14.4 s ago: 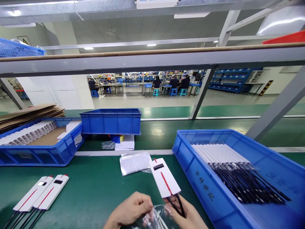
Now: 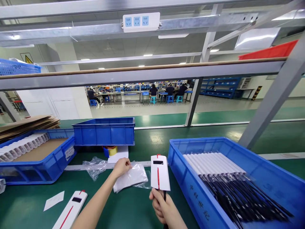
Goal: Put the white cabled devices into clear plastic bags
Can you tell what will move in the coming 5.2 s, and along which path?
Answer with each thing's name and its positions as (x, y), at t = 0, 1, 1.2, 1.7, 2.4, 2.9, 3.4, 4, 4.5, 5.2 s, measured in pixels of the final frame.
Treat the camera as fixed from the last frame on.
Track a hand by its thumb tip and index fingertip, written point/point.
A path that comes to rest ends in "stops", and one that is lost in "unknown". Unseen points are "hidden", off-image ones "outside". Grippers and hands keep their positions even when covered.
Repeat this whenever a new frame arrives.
white cabled device with red stripe: (160, 172) (160, 173) (161, 172) (161, 170) (145, 149) (144, 156) (156, 161) (152, 179) (153, 179) (156, 178)
clear plastic bag: hidden hidden hidden hidden hidden hidden (123, 202) (136, 209) (138, 211) (137, 213)
left hand: (133, 165)/(130, 167) (129, 167)/(130, 170) (130, 168)/(128, 171) (126, 167)/(127, 172) (122, 168)/(125, 169) (115, 160)/(115, 162) (125, 191)/(125, 187) (132, 200)/(133, 195) (128, 197)/(129, 195) (118, 173)/(112, 181)
right hand: (152, 185)/(150, 198) (152, 185)/(151, 197) (153, 185)/(151, 196) (152, 182)/(149, 191) (137, 158)/(137, 163) (137, 165)/(136, 171) (143, 169)/(143, 179) (139, 198)/(145, 209) (140, 197)/(145, 207) (144, 194)/(148, 206)

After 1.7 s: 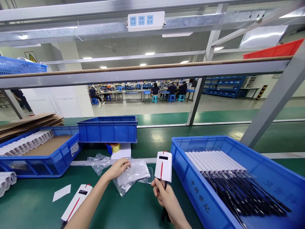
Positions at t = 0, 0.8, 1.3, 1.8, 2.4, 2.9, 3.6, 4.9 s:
white cabled device with red stripe: (163, 166) (148, 146) (146, 153) (158, 158) (155, 174) (156, 174) (159, 174) (160, 174)
clear plastic bag: hidden hidden hidden (128, 195) (140, 201) (141, 203) (141, 205) (143, 197)
left hand: (129, 163)/(130, 168) (126, 164)/(128, 165) (119, 156)/(119, 158) (130, 185)/(130, 181) (136, 194)/(137, 189) (132, 191)/(133, 189) (122, 169)/(116, 176) (138, 183)/(134, 192)
right hand: (155, 177)/(152, 185) (140, 155)/(140, 160) (140, 161)/(139, 167) (147, 165)/(146, 174) (143, 192)/(148, 202) (143, 191)/(148, 200) (147, 188)/(151, 199) (145, 190)/(148, 196)

